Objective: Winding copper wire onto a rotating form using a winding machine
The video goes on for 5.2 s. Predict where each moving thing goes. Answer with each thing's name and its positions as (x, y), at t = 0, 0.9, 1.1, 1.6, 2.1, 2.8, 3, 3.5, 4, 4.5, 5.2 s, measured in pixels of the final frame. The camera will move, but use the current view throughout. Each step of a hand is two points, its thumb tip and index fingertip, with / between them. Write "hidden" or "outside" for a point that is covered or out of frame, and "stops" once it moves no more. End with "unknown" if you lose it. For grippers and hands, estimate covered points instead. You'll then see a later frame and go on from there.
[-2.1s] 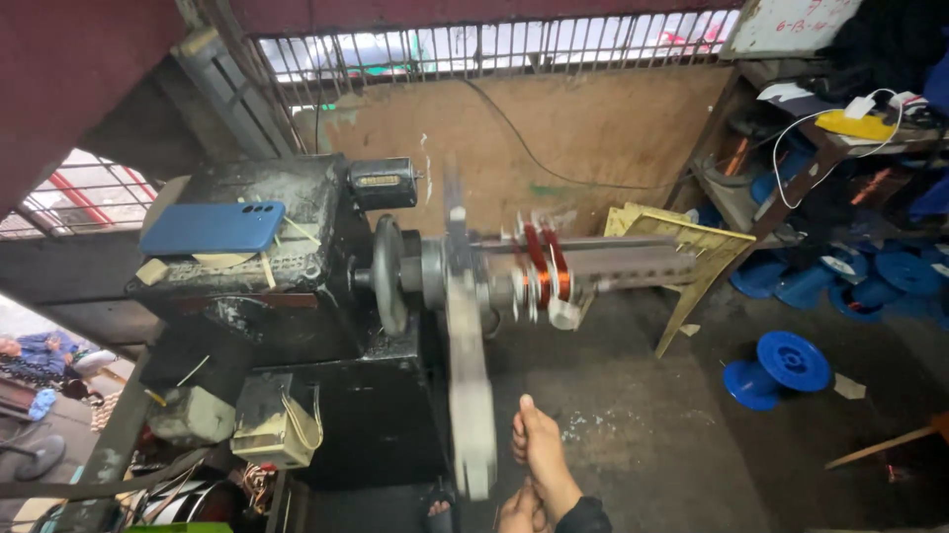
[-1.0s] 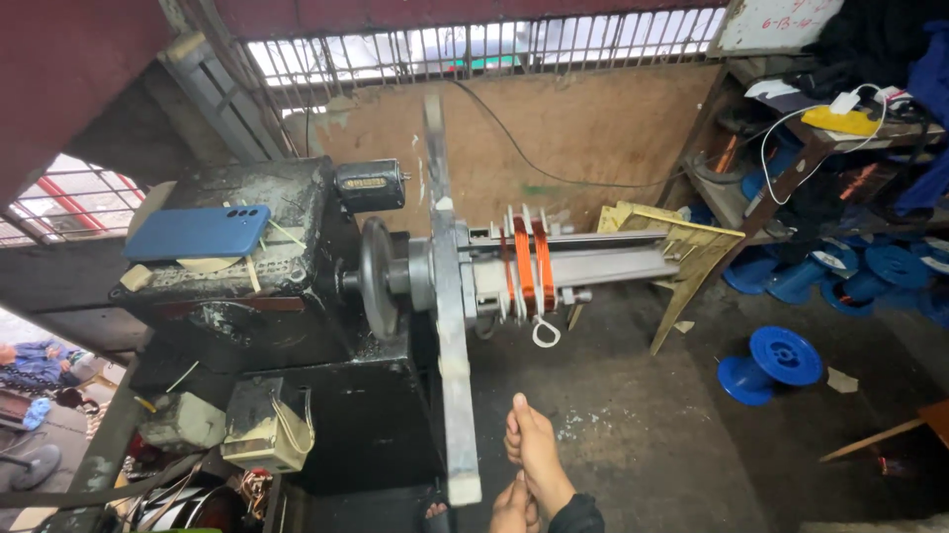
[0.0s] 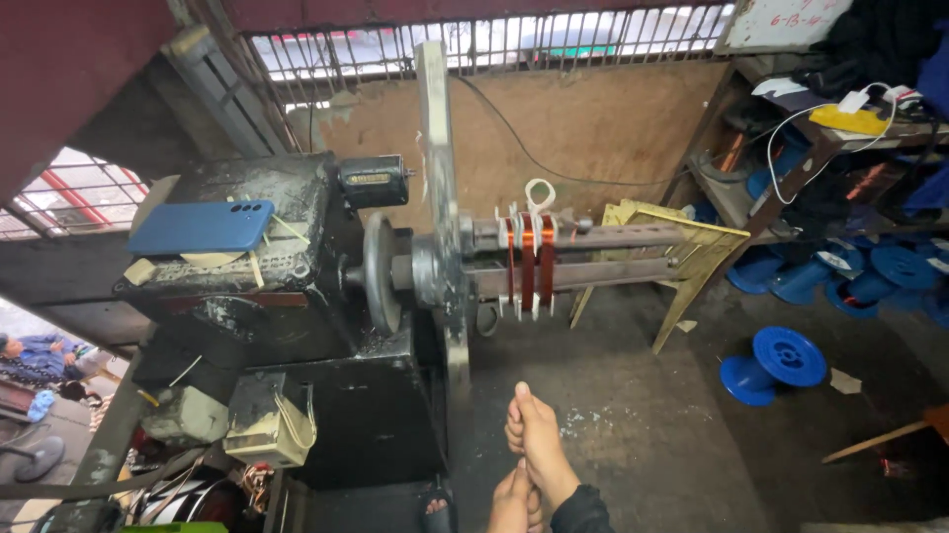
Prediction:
thin copper wire strand: (520, 370) (518, 370) (519, 376) (519, 379) (518, 383) (522, 386) (521, 383) (520, 391) (519, 387) (523, 376) (518, 382)
right hand: (521, 385)/(520, 418) (517, 384)/(515, 420) (517, 389)/(515, 423) (519, 393)/(516, 425) (518, 397)/(518, 431) (522, 398)/(522, 432) (522, 397)/(520, 430) (520, 404)/(519, 437) (520, 401)/(519, 434) (522, 390)/(523, 426) (517, 395)/(517, 431)

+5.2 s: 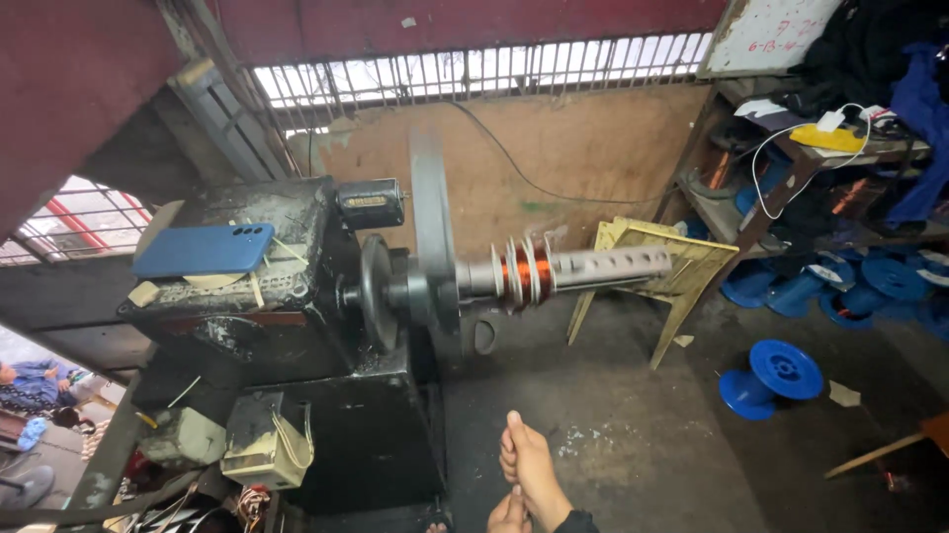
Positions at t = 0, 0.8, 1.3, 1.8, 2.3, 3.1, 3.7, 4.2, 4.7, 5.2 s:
left hand: (518, 484)/(536, 489) (519, 489)/(529, 518) (518, 492)/(527, 518) (518, 484)/(532, 508) (517, 476)/(521, 508) stops

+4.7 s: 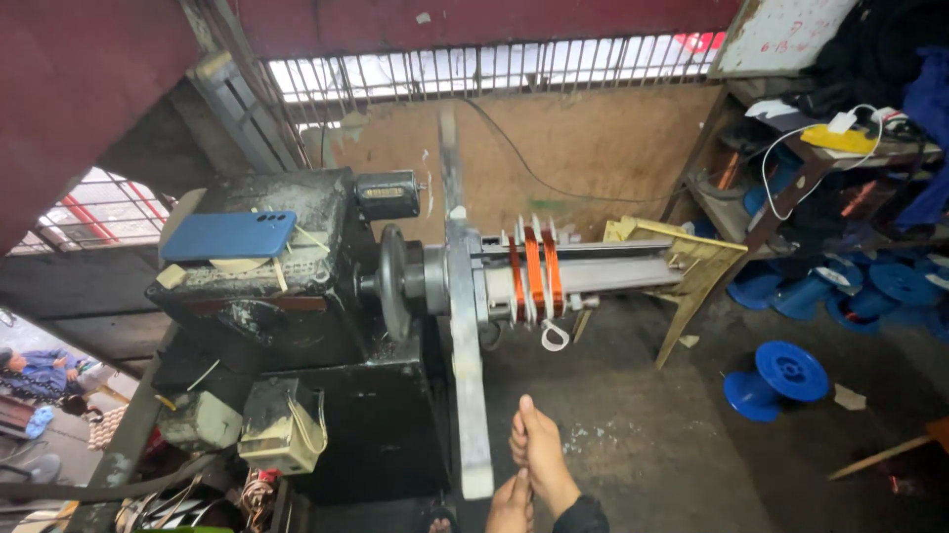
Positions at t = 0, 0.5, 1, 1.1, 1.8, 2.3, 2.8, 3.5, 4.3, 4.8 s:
thin copper wire strand: (525, 382) (525, 389) (524, 392) (526, 385) (524, 399) stops
right hand: (523, 396)/(524, 432) (524, 402)/(523, 436) (525, 402)/(525, 434) (526, 398)/(525, 431) (525, 412)/(525, 445) (525, 412)/(523, 445) (523, 418)/(523, 452) (520, 411)/(521, 445) stops

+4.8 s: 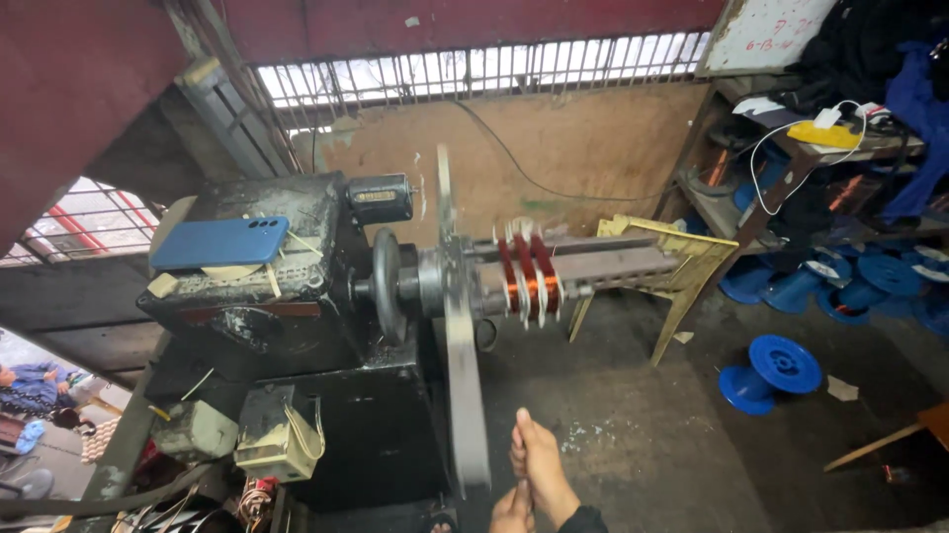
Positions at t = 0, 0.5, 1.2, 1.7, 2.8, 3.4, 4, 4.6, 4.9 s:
left hand: (525, 477)/(528, 510) (522, 473)/(525, 503) (524, 472)/(529, 501) (523, 472)/(531, 497) (521, 467)/(524, 498) (526, 468)/(534, 495) (524, 476)/(534, 500) (524, 466)/(532, 494) (522, 470)/(538, 491)

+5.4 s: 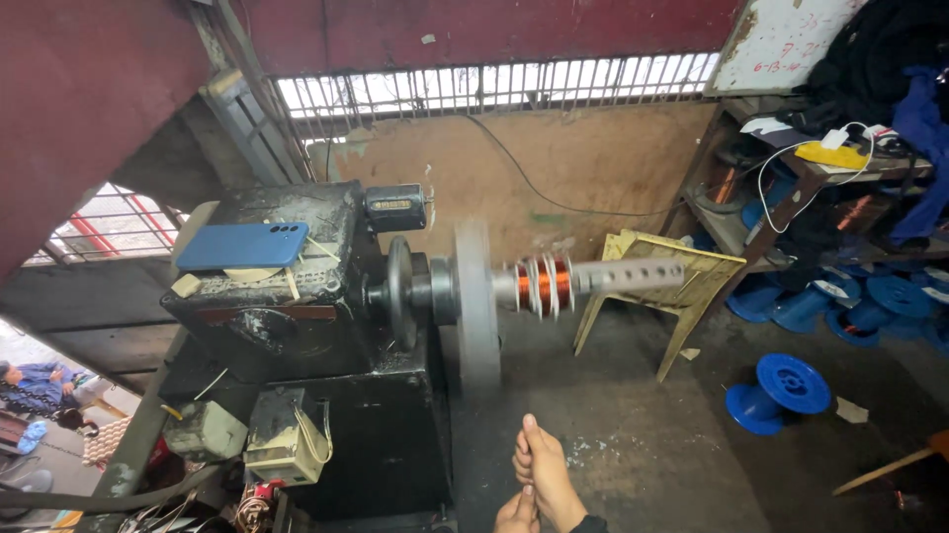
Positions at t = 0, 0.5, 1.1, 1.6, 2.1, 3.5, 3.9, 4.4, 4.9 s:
left hand: (529, 483)/(544, 502) (528, 484)/(531, 515) (531, 482)/(537, 507) (530, 490)/(531, 521) (528, 483)/(545, 498) (532, 487)/(540, 516) (529, 493)/(547, 508) (529, 487)/(536, 515) (530, 491)/(539, 523)

